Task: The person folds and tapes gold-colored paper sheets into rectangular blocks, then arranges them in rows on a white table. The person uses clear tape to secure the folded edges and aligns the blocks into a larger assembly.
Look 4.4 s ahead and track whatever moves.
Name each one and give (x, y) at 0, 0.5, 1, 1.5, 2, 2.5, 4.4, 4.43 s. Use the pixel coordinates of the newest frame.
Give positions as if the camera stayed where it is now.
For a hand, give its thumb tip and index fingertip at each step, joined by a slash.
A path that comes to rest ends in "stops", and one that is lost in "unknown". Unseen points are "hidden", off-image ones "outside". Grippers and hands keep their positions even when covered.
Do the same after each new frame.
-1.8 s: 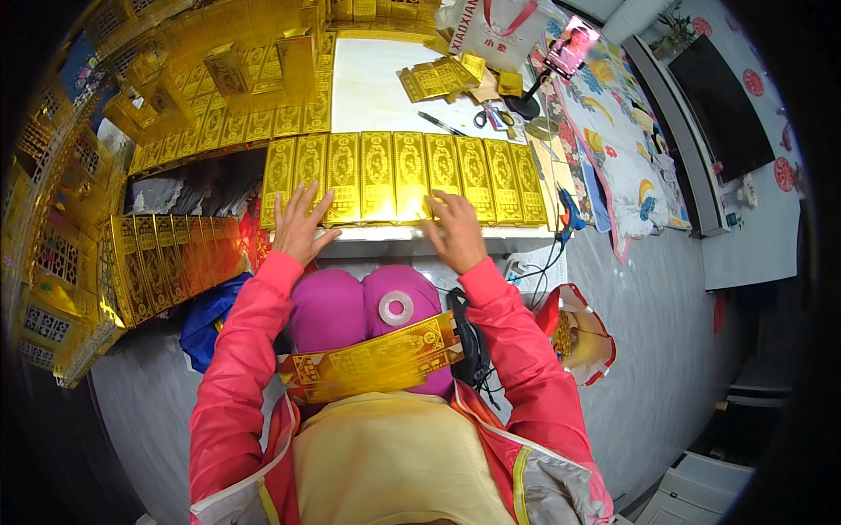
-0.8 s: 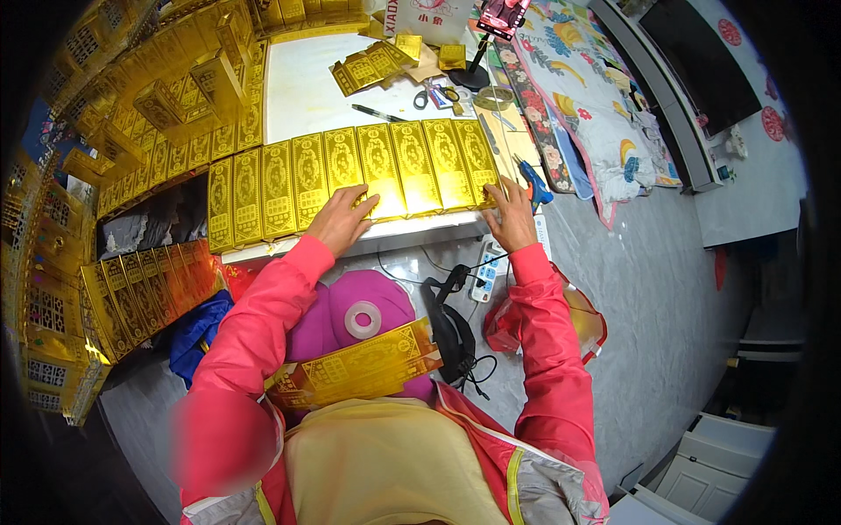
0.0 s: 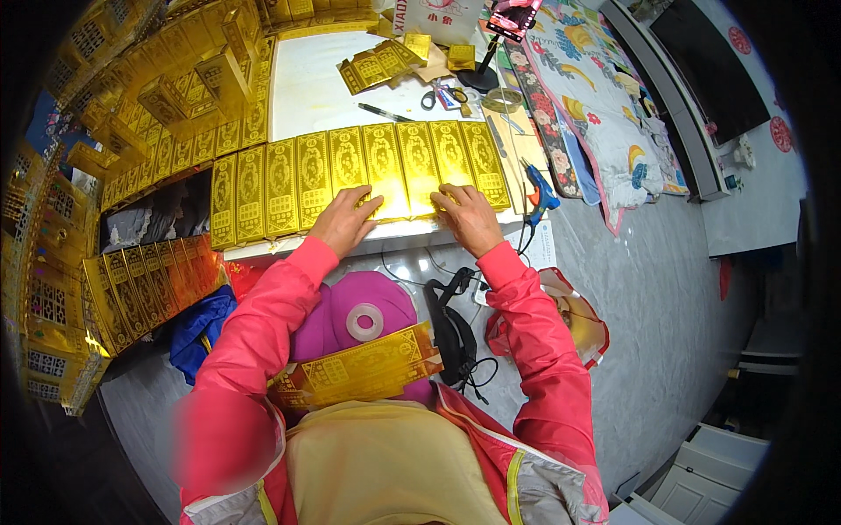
right hand: (449, 213)/(437, 197) (446, 214)/(436, 195) (448, 217)/(443, 193) (490, 217)/(490, 191) (479, 215)/(476, 189) (481, 213)/(475, 188) (495, 212)/(491, 177) (496, 212)/(492, 177)

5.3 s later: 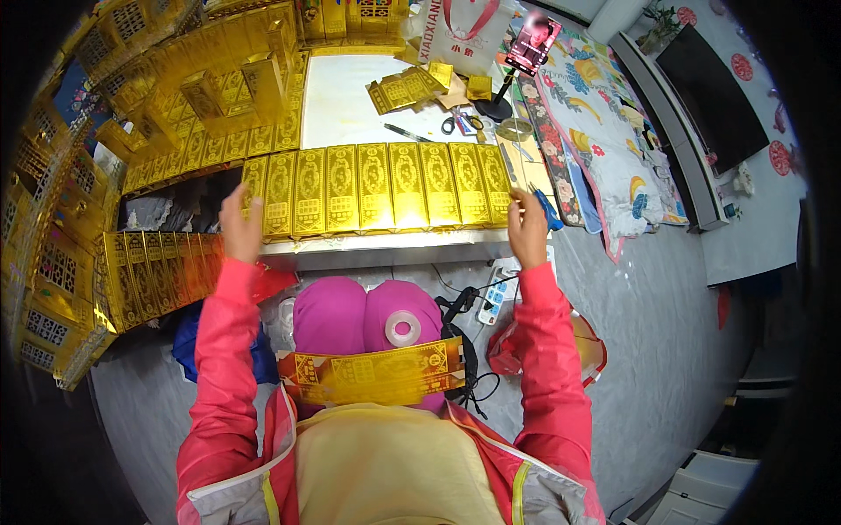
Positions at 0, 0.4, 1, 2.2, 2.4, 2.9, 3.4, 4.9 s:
left hand: (260, 201)/(248, 186) (238, 177)/(243, 187) (240, 176)/(245, 184) (258, 218)/(241, 198) (270, 244)/(247, 205) (272, 243)/(253, 203) (272, 243)/(259, 208) (259, 214)/(247, 200)
right hand: (512, 206)/(512, 193) (510, 181)/(518, 179) (499, 180)/(509, 183) (479, 215)/(489, 193) (472, 237)/(482, 214) (465, 243)/(475, 220) (452, 246)/(459, 223) (465, 250)/(472, 229)

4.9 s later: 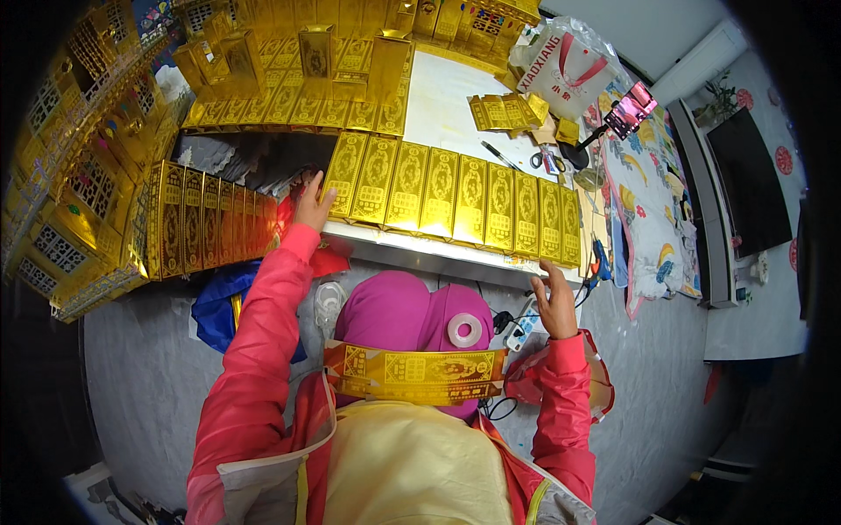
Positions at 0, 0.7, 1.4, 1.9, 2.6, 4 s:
roll of clear tape: (464, 329) (464, 329) (464, 329) (464, 329) (464, 329) (477, 314)
left hand: (333, 190)/(321, 172) (334, 193)/(322, 174) (333, 190)/(323, 173) (329, 190)/(323, 173) (328, 189)/(318, 174) (462, 304)/(483, 317)
right hand: (534, 280)/(543, 262) (531, 284)/(539, 267) (528, 286)/(537, 269) (527, 287)/(536, 272) (528, 289)/(535, 273) (518, 343)/(520, 307)

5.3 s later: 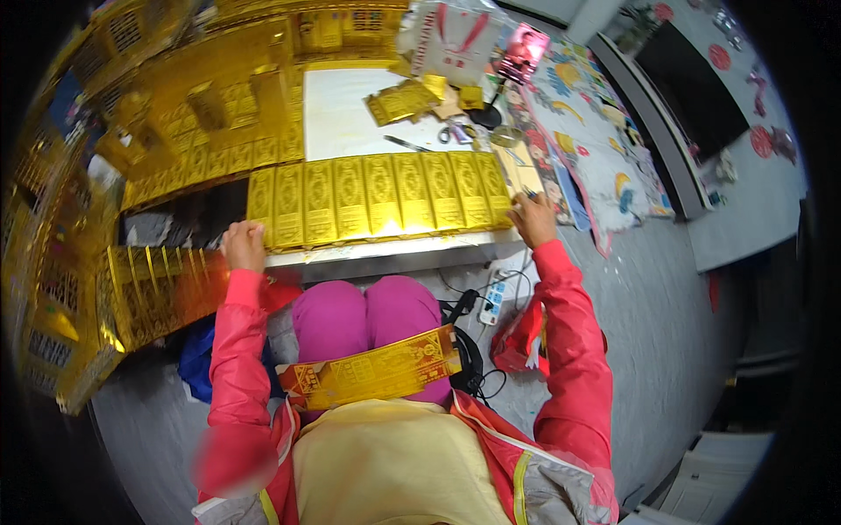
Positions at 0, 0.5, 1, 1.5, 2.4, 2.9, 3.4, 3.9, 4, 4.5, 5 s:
roll of clear tape: (522, 203) (526, 208) (541, 214) (601, 395) (495, 364) (392, 310) stops
left hand: (262, 227)/(259, 228) (258, 230)/(256, 230) (205, 228)/(203, 228) (87, 248)/(85, 243) (77, 253)/(76, 244) (88, 250)/(86, 244) (95, 240)/(96, 237) (207, 225)/(205, 227) (223, 221)/(220, 223) (247, 221)/(241, 222) (256, 225)/(250, 228)
right hand: (508, 212)/(516, 201) (511, 214)/(526, 210) (533, 212)/(542, 205) (568, 406)/(594, 419) (498, 389)/(536, 383) (391, 339)/(391, 304) (562, 490)/(556, 497) (512, 199)/(514, 204) (510, 202)/(514, 206) stops

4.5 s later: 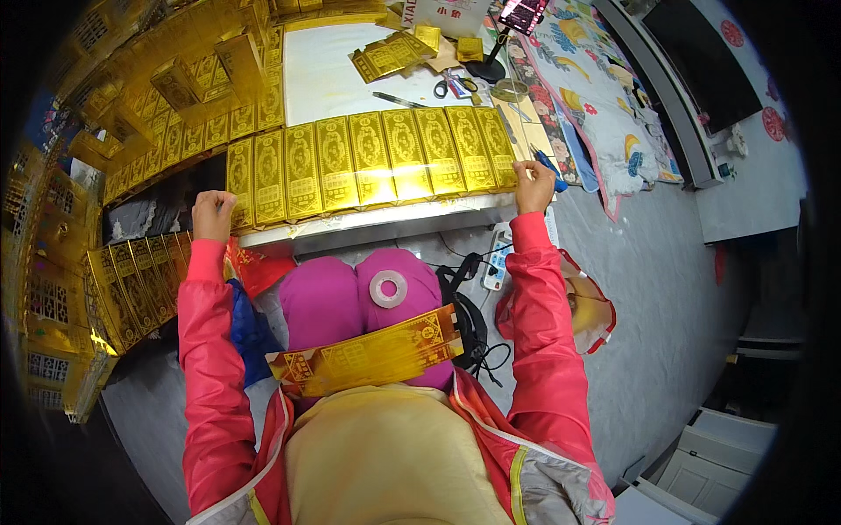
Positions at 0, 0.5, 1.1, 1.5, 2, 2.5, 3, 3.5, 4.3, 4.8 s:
roll of clear tape: (388, 289) (388, 289) (388, 289) (388, 289) (388, 289) (388, 289) (387, 287) (389, 271) (501, 181) (530, 182)
strip of clear tape: hidden hidden hidden hidden hidden hidden hidden hidden (354, 194) (380, 195)
left hand: (229, 197)/(223, 199) (239, 200)/(234, 204) (249, 204)/(241, 209) (248, 207)/(231, 195) (348, 227)/(357, 189) (282, 239)/(265, 195) (314, 242)/(300, 200) (357, 247)/(381, 252) (226, 210)/(224, 209) (235, 213)/(233, 212)
right hand: (514, 165)/(520, 168) (512, 163)/(518, 167) (507, 166)/(512, 169) (506, 168)/(524, 166) (371, 216)/(367, 184) (464, 203)/(482, 171) (403, 304)/(391, 282) (405, 292)/(408, 239) (499, 186)/(502, 175) (520, 179)/(533, 174)

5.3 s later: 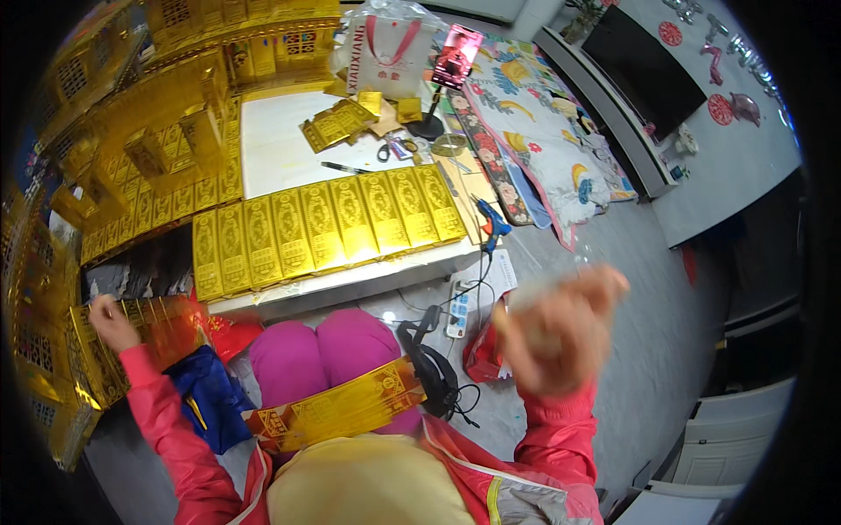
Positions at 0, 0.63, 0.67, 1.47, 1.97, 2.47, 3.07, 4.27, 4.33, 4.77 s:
roll of clear tape: (526, 328) (543, 494) (543, 494) (343, 335) stops
left hand: (106, 296)/(105, 296) (61, 295)/(56, 291) (61, 295)/(57, 291) (74, 298)/(70, 295) (76, 293)/(74, 290) (173, 238)/(172, 242) (203, 227)/(199, 233) (304, 233)/(293, 203) (294, 237)/(280, 206) (259, 241)/(235, 215)
right hand: (501, 318)/(518, 320) outside outside (340, 362)/(335, 331) (477, 508)/(478, 508) (441, 181)/(446, 187) (433, 177)/(442, 179) (314, 225)/(318, 200) (330, 221)/(337, 193) (389, 196)/(412, 178)

